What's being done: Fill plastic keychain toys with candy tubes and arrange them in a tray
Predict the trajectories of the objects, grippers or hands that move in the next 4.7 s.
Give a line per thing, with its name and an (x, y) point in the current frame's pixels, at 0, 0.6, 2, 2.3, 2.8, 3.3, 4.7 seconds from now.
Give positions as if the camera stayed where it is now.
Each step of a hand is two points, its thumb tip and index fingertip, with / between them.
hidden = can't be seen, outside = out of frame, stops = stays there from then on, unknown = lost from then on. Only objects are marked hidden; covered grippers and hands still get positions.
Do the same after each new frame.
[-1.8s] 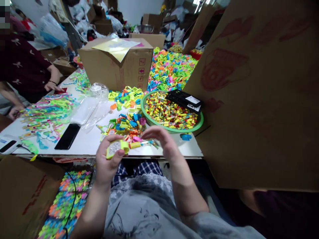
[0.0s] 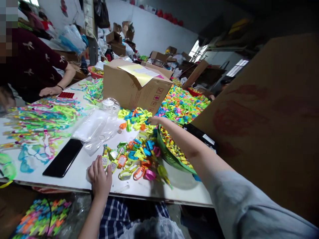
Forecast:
blue keychain toy: hidden (158, 189) (189, 235) (191, 236) outside outside (152, 208)
yellow candy tube with red base: hidden (180, 207) outside (211, 235) outside outside (167, 202)
left hand: (109, 164)/(102, 155) (162, 193)/(154, 173) (196, 224)/(192, 222) (197, 223)/(192, 222) outside/(203, 237) outside (160, 215)/(157, 197)
right hand: (145, 115)/(145, 116) (179, 209)/(164, 201) (211, 236)/(204, 234) (210, 235)/(204, 232) outside/(211, 218) outside/(210, 237) (163, 211)/(160, 206)

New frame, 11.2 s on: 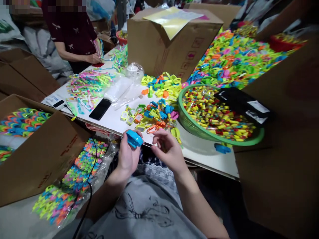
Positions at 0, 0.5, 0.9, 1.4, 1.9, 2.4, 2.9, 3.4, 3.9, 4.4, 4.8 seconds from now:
blue keychain toy: (134, 139) (145, 149) (141, 145) (137, 144) (140, 143) (147, 148) (147, 149) (145, 151) (148, 152) (150, 152) (150, 154)
yellow candy tube with green candies: hidden hidden (168, 144) (162, 147) (157, 139) (160, 146) (163, 150) (165, 154) (170, 155) (168, 153) (172, 156)
left hand: (126, 129)/(135, 134) (148, 144)/(151, 143) (149, 145)/(145, 143) (145, 142)/(141, 149) (145, 142)/(140, 137) (149, 143)/(149, 141) (152, 144)/(150, 143) (156, 155)/(148, 145) (157, 154)/(151, 146) (160, 154)/(154, 146) (159, 156)/(154, 148)
right hand: (148, 147)/(151, 136) (152, 154)/(146, 153) (168, 143)/(167, 131) (170, 143)/(171, 147) (155, 142)/(151, 139) (159, 148)/(154, 144) (161, 153)/(160, 149) (158, 155)/(159, 154) (168, 159)/(164, 152) (165, 156)/(161, 150) (168, 158)/(164, 154)

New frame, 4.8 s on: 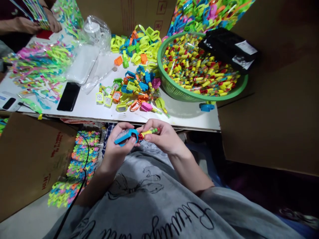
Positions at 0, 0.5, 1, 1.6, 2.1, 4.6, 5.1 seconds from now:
blue keychain toy: (127, 137) (126, 141) (126, 144) (125, 148) (126, 144) (96, 99) (96, 96)
yellow candy tube with green candies: (149, 133) (152, 133) (155, 134) (157, 141) (157, 146) (91, 90) (90, 86)
left hand: (137, 136)/(130, 129) (140, 141)/(127, 131) (142, 142)/(126, 133) (140, 146)/(128, 136) (140, 149)/(132, 136) (99, 97)/(93, 94) (101, 97)/(96, 92)
right hand: (143, 138)/(142, 133) (145, 141)/(144, 128) (146, 140)/(145, 131) (145, 147)/(147, 139) (140, 150)/(139, 146) unknown

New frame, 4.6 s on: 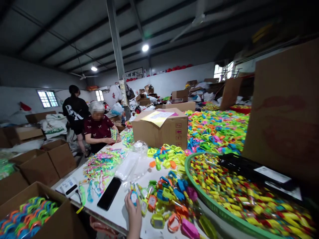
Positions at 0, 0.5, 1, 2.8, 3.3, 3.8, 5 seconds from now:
yellow keychain toy: hidden hidden hidden hidden hidden (157, 147) (175, 220)
left hand: (137, 197)/(132, 192) (140, 198)/(137, 192) (139, 198)/(135, 189) (138, 198)/(132, 190) (138, 197)/(133, 188) (138, 197)/(133, 187) (174, 208)/(178, 214)

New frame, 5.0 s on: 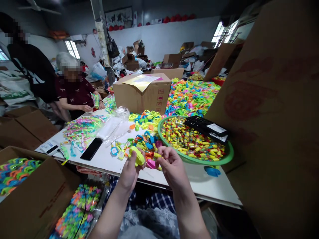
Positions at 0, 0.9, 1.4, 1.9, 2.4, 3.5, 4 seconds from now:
yellow keychain toy: (137, 157) (129, 160) (129, 170) (127, 172) (127, 182) (137, 184) (137, 183)
yellow candy tube with red base: (157, 155) (150, 160) (146, 165) (142, 166) (143, 174) (152, 173) (157, 169)
left hand: (136, 149)/(141, 154) (133, 164)/(134, 152) (139, 175)/(132, 158) (137, 175)/(131, 161) (136, 182)/(131, 172) (144, 186)/(139, 178) (143, 181)/(140, 178)
right hand: (157, 157)/(164, 158) (147, 164)/(146, 156) (144, 168)/(141, 160) (141, 170)/(134, 157) (144, 175)/(137, 164) (150, 169)/(154, 163) (145, 170)/(159, 166)

